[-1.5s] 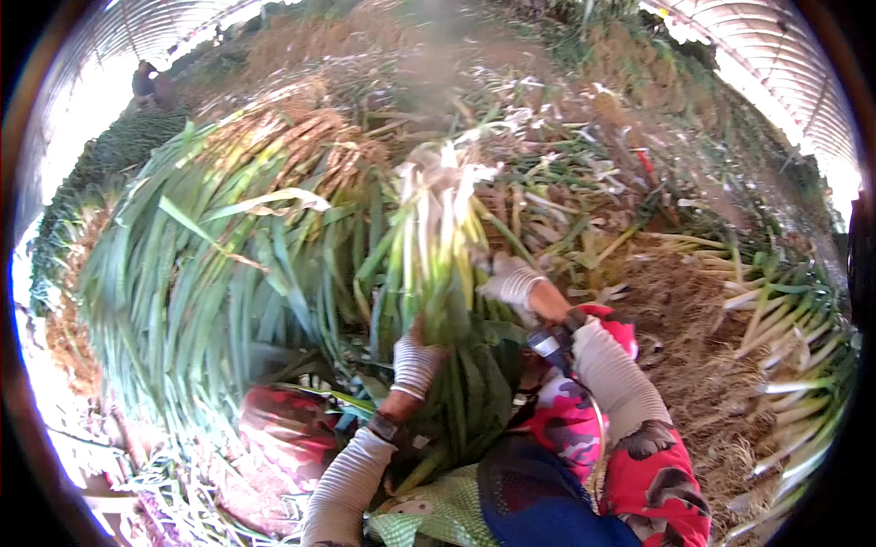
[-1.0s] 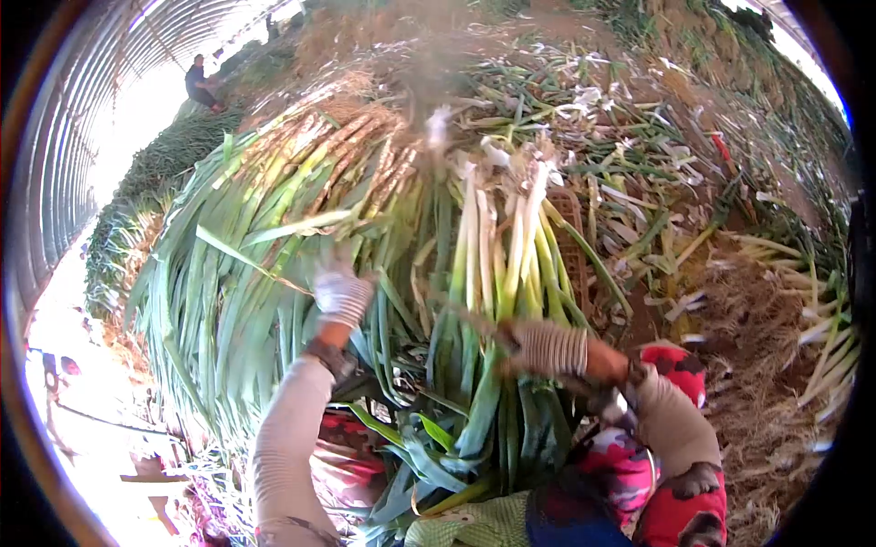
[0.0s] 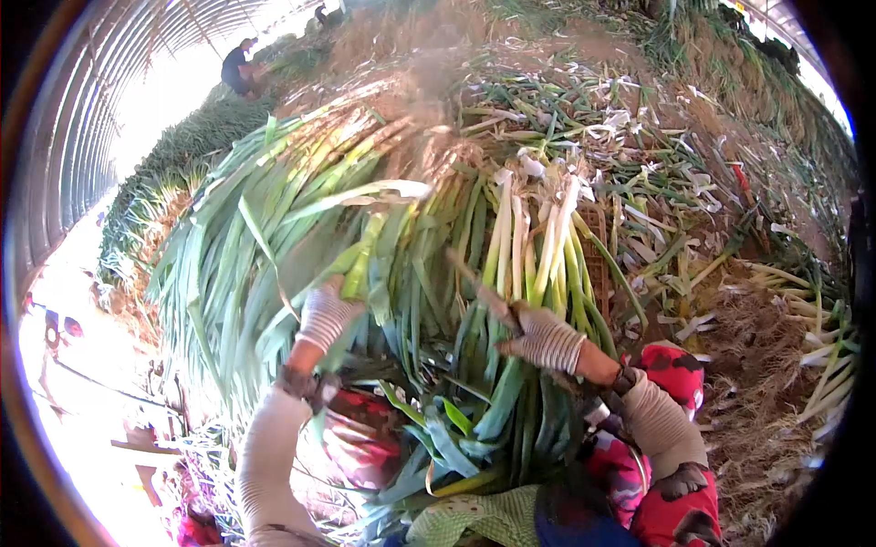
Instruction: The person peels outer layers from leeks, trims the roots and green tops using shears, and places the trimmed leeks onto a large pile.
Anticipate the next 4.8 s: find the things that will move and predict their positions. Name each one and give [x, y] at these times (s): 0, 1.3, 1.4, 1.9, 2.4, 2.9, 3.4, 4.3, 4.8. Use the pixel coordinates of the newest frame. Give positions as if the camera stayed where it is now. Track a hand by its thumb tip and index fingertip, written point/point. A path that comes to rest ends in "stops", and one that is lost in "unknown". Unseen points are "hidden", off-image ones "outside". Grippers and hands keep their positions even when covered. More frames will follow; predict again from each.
shears: [490, 298] [575, 368] [580, 359] [579, 281] [584, 286] [597, 324] [593, 293] [528, 306] [510, 309]
leek: [360, 267] [540, 331] [542, 326] [547, 314] [536, 319] [536, 332] [535, 329] [496, 321] [484, 306]
left hand: [359, 308]/[339, 282] [540, 378]/[523, 350] [542, 376]/[524, 349] [542, 378]/[528, 351] [534, 377]/[522, 342] [532, 410]/[518, 377] [528, 402]/[518, 365] [497, 383]/[493, 363] [317, 226]/[300, 190]
right hand: [497, 349]/[515, 319] [575, 409]/[602, 381] [582, 397]/[604, 373] [580, 299]/[597, 291] [581, 316]/[591, 304] [599, 358]/[602, 339] [600, 329]/[594, 304] [539, 350]/[552, 329] [531, 358]/[543, 331]

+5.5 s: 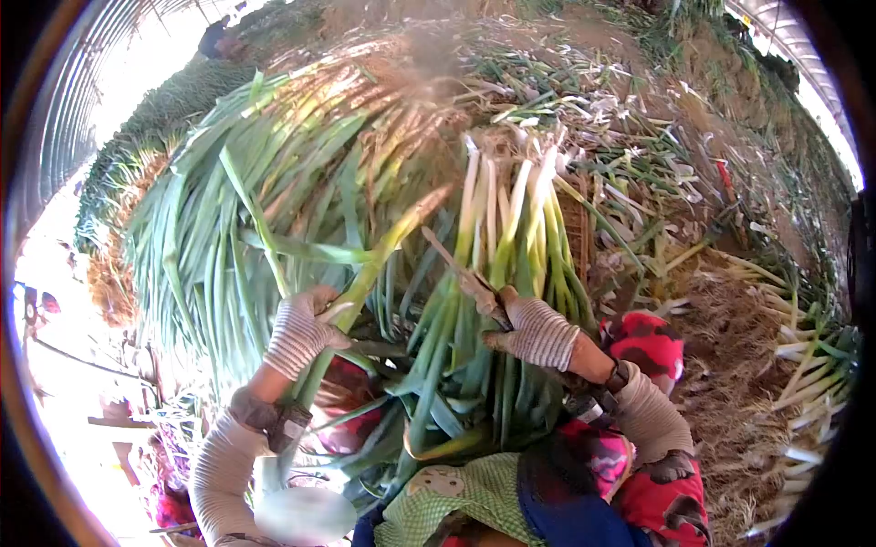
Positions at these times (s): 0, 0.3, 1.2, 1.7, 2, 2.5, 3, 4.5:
shears: [472, 284] [494, 343] [543, 324] [528, 233] [522, 219] [579, 292] [541, 254] [417, 334]
leek: [359, 287] [420, 322] [500, 300] [502, 287] [498, 285] [491, 294] [502, 306] [483, 301]
left hand: [348, 343]/[336, 299] [423, 378]/[415, 350] [505, 337]/[492, 327] [509, 348]/[492, 328] [507, 349]/[488, 324] [490, 347]/[478, 317] [482, 350]/[476, 332] [366, 323]/[352, 307]
right hand: [489, 336]/[507, 300] [507, 397]/[528, 360] [544, 369]/[572, 349] [535, 262]/[546, 257] [530, 244]/[537, 241] [568, 327]/[586, 310] [537, 298]/[556, 287] [440, 374]/[454, 343]

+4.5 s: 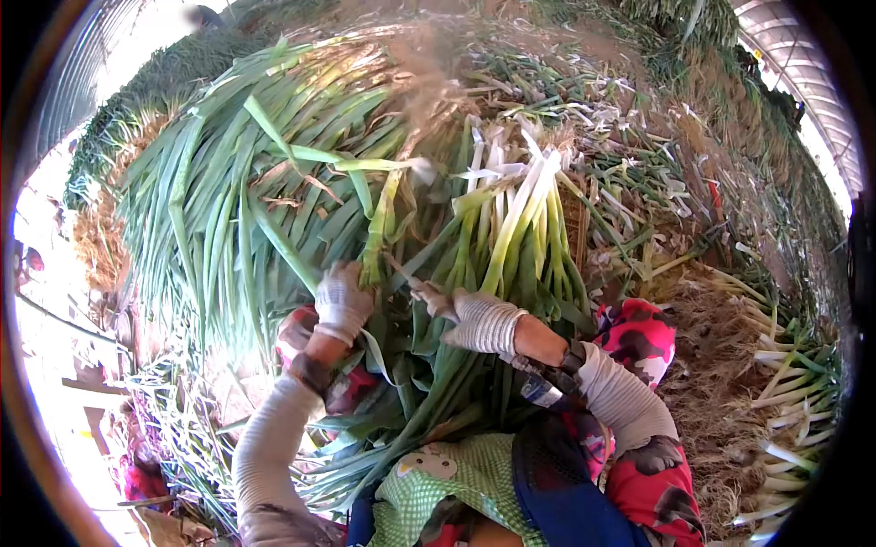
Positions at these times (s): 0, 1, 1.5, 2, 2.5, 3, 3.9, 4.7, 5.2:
shears: [428, 294] [561, 335] [557, 253] [553, 205] [600, 265] [571, 236] [483, 232] [597, 259] [548, 313]
leek: [375, 243] [523, 261] [525, 252] [519, 255] [523, 261] [506, 242] [508, 219] hidden hidden
leek: hidden hidden hidden hidden hidden hidden [389, 148] [491, 243] [503, 261]
left hand: [373, 284]/[361, 267] [531, 305]/[512, 283] [527, 304]/[512, 280] [529, 313]/[511, 277] [521, 315]/[501, 273] [515, 306]/[513, 281] [390, 170]/[363, 152] [492, 273]/[486, 263] [507, 285]/[495, 274]
right hand: [450, 335]/[463, 307] [563, 380]/[589, 357] [560, 284]/[576, 272] [558, 233]/[567, 230] [593, 300]/[613, 285] [561, 263]/[575, 259] [492, 274]/[502, 267] [587, 302]/[610, 284] [560, 357]/[577, 333]

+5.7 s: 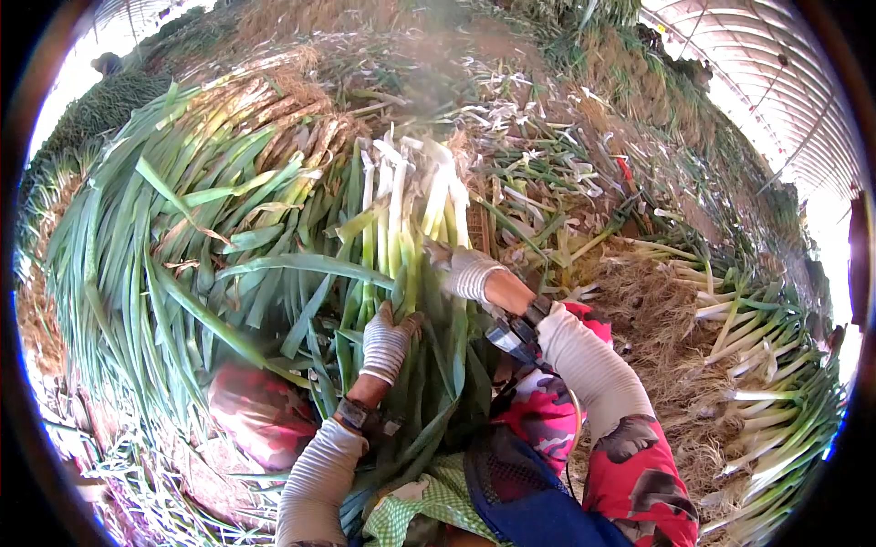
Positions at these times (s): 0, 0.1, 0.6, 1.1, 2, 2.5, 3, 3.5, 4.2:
shears: [437, 254] [431, 242] [434, 270] [482, 297] [458, 323] [459, 308] [448, 254] [419, 261] [352, 233]
leek: [409, 280] [409, 277] [398, 274] [424, 302] [381, 305] hidden hidden hidden hidden
slender leek: [463, 243] [463, 243] [463, 243] [463, 243] [463, 243] [463, 243] [462, 315] [415, 298] [415, 298]
leek: hidden hidden hidden hidden hidden hidden hidden [308, 176] [282, 225]
left hand: [417, 316]/[399, 306] [415, 315]/[393, 303] [397, 308]/[390, 292] [436, 361]/[429, 339] [351, 315]/[338, 308] [375, 315]/[349, 287] [453, 357]/[442, 322] [329, 264]/[334, 252] [272, 257]/[263, 252]
right hand: [446, 274]/[445, 266] [438, 257]/[438, 250] [447, 295]/[450, 279] [490, 330]/[505, 304] [477, 367]/[494, 336] [477, 343]/[494, 315] [459, 288]/[471, 266] [426, 296]/[432, 267] [356, 271]/[371, 259]

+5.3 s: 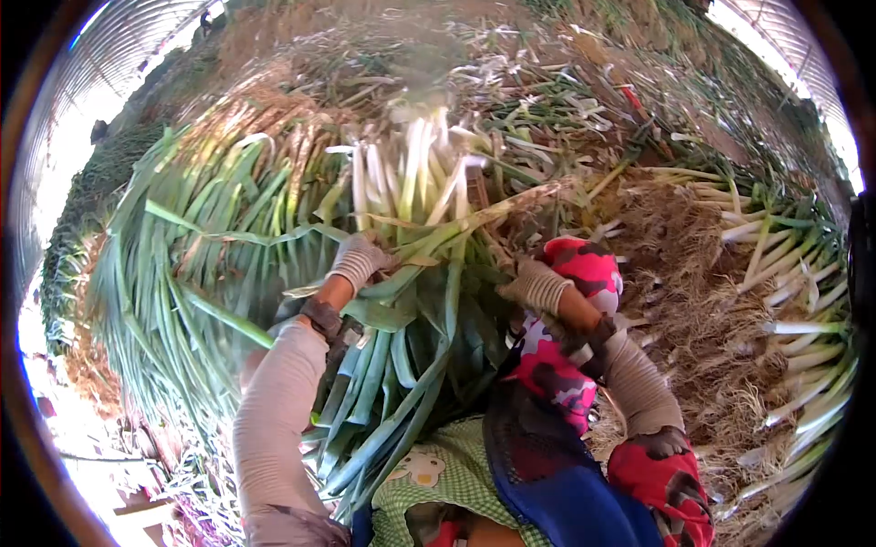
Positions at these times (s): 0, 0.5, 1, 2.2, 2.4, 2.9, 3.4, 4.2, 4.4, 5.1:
shears: [501, 260] [497, 261] [471, 225] [387, 177] [387, 185] [446, 209] [359, 238] [382, 207] [410, 220] [446, 274]
leek: [431, 243] [441, 217] [317, 122] [383, 241] [384, 242] [403, 234] [408, 210] stops
leek: hidden hidden hidden hidden hidden hidden [280, 208] [275, 170] [326, 106] [378, 218]
left hand: [398, 253]/[387, 255] [378, 275]/[371, 246] [305, 177]/[303, 146] [397, 292]/[380, 267] [400, 292]/[381, 267] [416, 293]/[401, 264] [298, 233]/[291, 225] [277, 189]/[268, 174] [319, 123]/[310, 107] [377, 257]/[367, 246]
right hand: [493, 292]/[515, 267] [496, 296]/[522, 269] [468, 269]/[495, 239] [394, 192]/[389, 190] [392, 201]/[400, 196] [452, 217]/[454, 203] [376, 277]/[388, 253] [392, 245]/[406, 221] [412, 254]/[427, 230] [464, 309]/[482, 280]

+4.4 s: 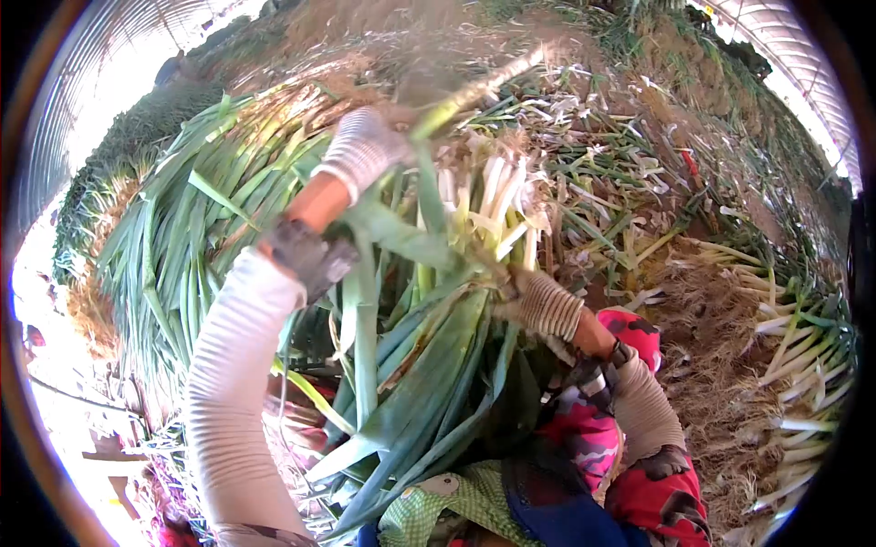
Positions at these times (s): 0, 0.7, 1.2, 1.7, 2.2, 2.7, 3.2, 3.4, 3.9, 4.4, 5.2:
shears: [493, 272] [518, 335] [502, 309] [497, 299] [487, 220] [481, 209] [487, 264] [492, 263] [499, 269] [504, 273] [533, 326]
leek: [427, 126] [451, 257] [460, 260] [455, 254] [455, 251] [450, 247] [435, 244] [435, 244] [435, 244] [435, 244] hidden
pair of leeks: hidden hidden hidden hidden hidden hidden [345, 202] [353, 188] [359, 204] [343, 91] [463, 274]
left hand: [425, 148]/[413, 124] [443, 298]/[434, 283] [458, 303]/[448, 288] [451, 301]/[445, 291] [447, 302]/[442, 290] [444, 306]/[437, 286] [362, 247]/[347, 230] [350, 227]/[336, 205] [360, 236]/[339, 220] [345, 141]/[326, 117] [479, 322]/[457, 293]
right hand: [490, 310]/[507, 285] [528, 372]/[549, 346] [513, 341]/[529, 316] [504, 333]/[527, 308] [493, 234]/[497, 230] [491, 236]/[499, 225] [493, 296]/[513, 264] [496, 302]/[518, 257] [514, 319]/[534, 276] [506, 317]/[522, 283] [535, 370]/[554, 341]

